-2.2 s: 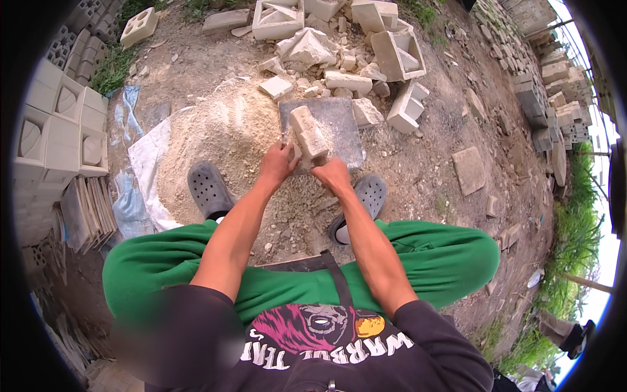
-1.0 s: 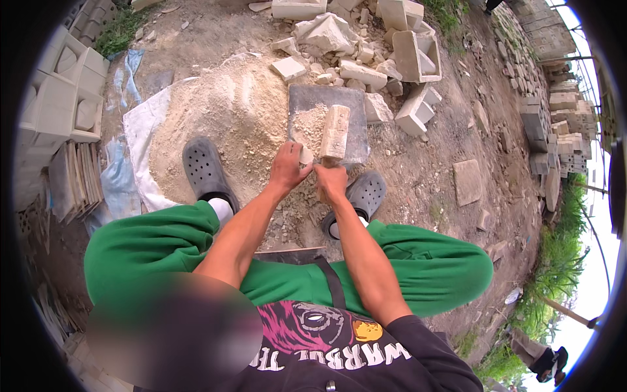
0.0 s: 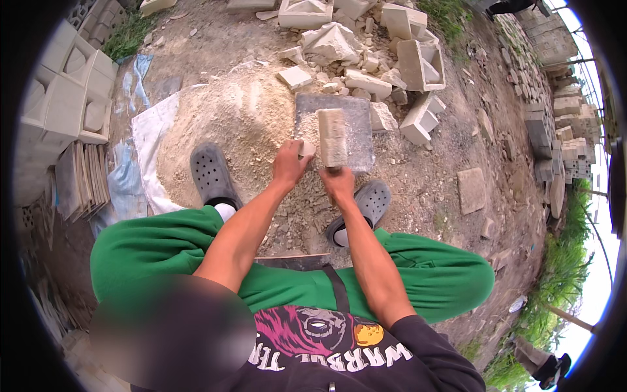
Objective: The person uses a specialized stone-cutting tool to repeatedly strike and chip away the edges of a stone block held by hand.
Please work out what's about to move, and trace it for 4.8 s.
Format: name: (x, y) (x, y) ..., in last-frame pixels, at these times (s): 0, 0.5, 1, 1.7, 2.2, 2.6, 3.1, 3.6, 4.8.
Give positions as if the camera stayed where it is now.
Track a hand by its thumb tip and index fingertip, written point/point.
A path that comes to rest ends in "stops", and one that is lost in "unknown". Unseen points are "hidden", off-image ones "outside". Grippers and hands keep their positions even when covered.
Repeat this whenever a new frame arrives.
wooden block mallet: (332, 139) (335, 124) (338, 126) (329, 132) (326, 132) (319, 135) (318, 135) (318, 135) (333, 131)
left hand: (308, 156)/(300, 144) (304, 149)/(296, 140) (301, 143)/(295, 142) stops

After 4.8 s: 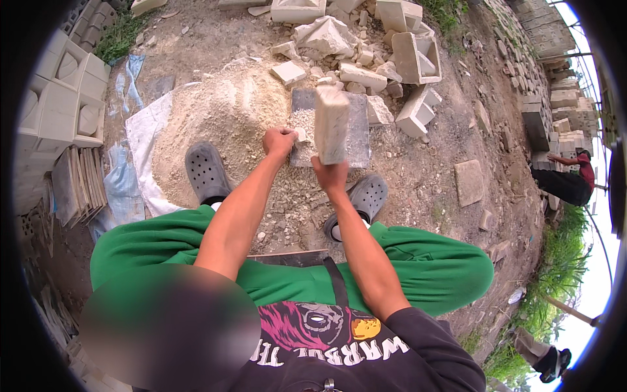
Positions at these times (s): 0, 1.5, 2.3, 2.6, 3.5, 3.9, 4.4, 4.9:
wooden block mallet: (331, 125) (328, 134) (333, 112) (321, 127) (319, 124) (316, 123) (321, 119) (332, 112)

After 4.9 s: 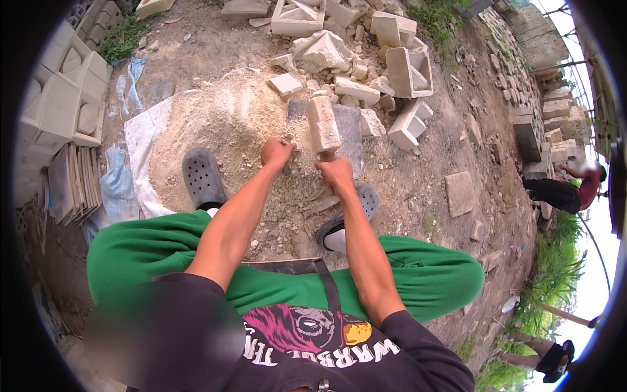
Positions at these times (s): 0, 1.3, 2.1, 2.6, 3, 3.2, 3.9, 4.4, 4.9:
wooden block mallet: (323, 124) (325, 119) (326, 126) (320, 130) (313, 138) (317, 121) (313, 130) (325, 134) (322, 133)
left hand: (293, 147)/(285, 150) (290, 144)/(287, 150) (292, 143)/(290, 146) (292, 143)/(290, 145) (294, 142)/(294, 144) (289, 143)/(289, 144) (294, 144)/(295, 147) (287, 137)/(283, 131) (293, 141)/(290, 140)
right hand: (315, 165)/(323, 170) (308, 156)/(316, 156) (310, 160)/(315, 164) (309, 165)/(313, 169) (306, 169)/(312, 172) (308, 158)/(314, 161) (306, 163)/(314, 163) (311, 168)/(315, 173) (311, 168)/(315, 174)

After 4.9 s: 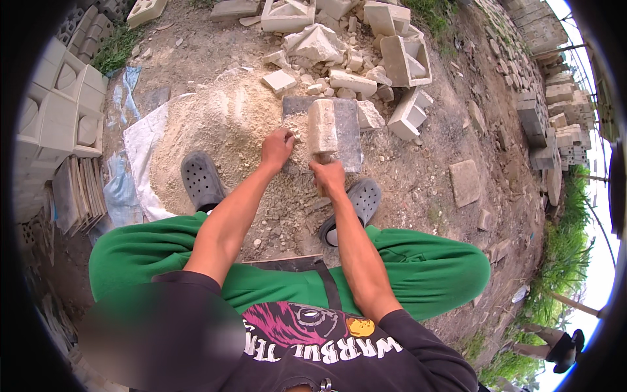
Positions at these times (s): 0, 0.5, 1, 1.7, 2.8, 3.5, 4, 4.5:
wooden block mallet: (322, 127) (319, 120) (321, 125) (309, 126) (307, 131) (308, 137) (316, 128) (324, 118)
left hand: (293, 137)/(291, 136) (296, 143)/(293, 144) (294, 144)/(292, 143) (293, 145)/(291, 145) (296, 161)/(294, 155) (279, 132)/(280, 127) (274, 134)/(274, 133) (285, 135)/(284, 130)
right hand: (312, 164)/(317, 169) (306, 158)/(315, 155) (310, 161)/(316, 163) (306, 161)/(314, 163) (306, 166)/(314, 167) (306, 168)/(313, 169) (309, 166)/(315, 172) (308, 156)/(315, 157)

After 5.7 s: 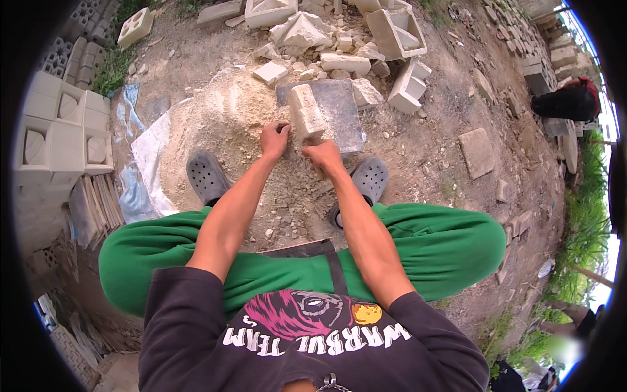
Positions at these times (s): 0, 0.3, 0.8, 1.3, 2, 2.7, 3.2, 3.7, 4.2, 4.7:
wooden block mallet: (307, 113) (301, 98) (313, 106) (317, 123) (327, 106) (301, 126) (310, 121) (328, 107) (314, 120) (299, 126)
left hand: (289, 125)/(288, 124) (284, 117)/(281, 114) (278, 134)/(276, 132) (284, 127)/(283, 121) (295, 137)/(294, 136) (279, 137)/(277, 131) (277, 133)/(278, 134) (288, 127)/(288, 126) (290, 129)/(292, 129) (277, 134)/(275, 133)
right hand: (305, 151)/(312, 154) (298, 138)/(307, 137) (305, 144)/(312, 148) (308, 157)/(317, 161) (318, 144)/(323, 146) (302, 160)/(310, 157) (309, 159)/(316, 162) (318, 146)/(323, 152) (309, 153)/(318, 153) (302, 161)/(310, 161)

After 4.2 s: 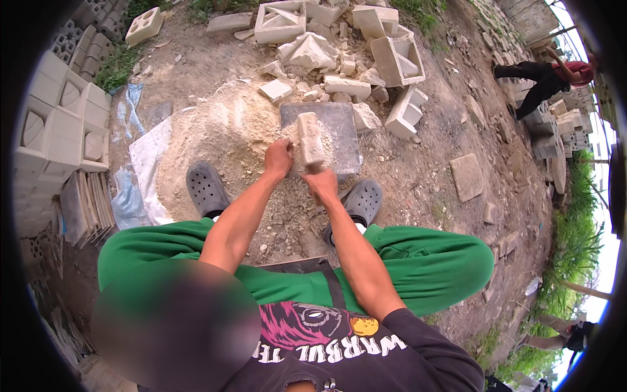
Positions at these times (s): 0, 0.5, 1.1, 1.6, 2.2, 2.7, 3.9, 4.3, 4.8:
wooden block mallet: (311, 140) (296, 145) (355, 132) (365, 133) (394, 144) (292, 132) (285, 134) (303, 121) (382, 129)
square gray tile: (319, 138) (319, 138) (306, 138) (311, 136) (303, 129) (254, 105) (250, 105) (261, 106) (316, 139)
left hand: (287, 147)/(288, 148) (273, 152)/(272, 150) (282, 171)/(288, 180) (291, 159)/(298, 164) (288, 149)/(286, 149) (237, 144)/(242, 141) (243, 131)/(248, 128) (250, 130)/(252, 128) (314, 157)/(314, 156)
right hand: (304, 172)/(312, 173) (297, 179)/(304, 180) (341, 162)/(345, 163) (349, 164)/(354, 164) (368, 156)/(365, 157) (288, 163)/(291, 162) (275, 164)/(282, 163) (303, 157)/(312, 158) (362, 156)/(365, 165)

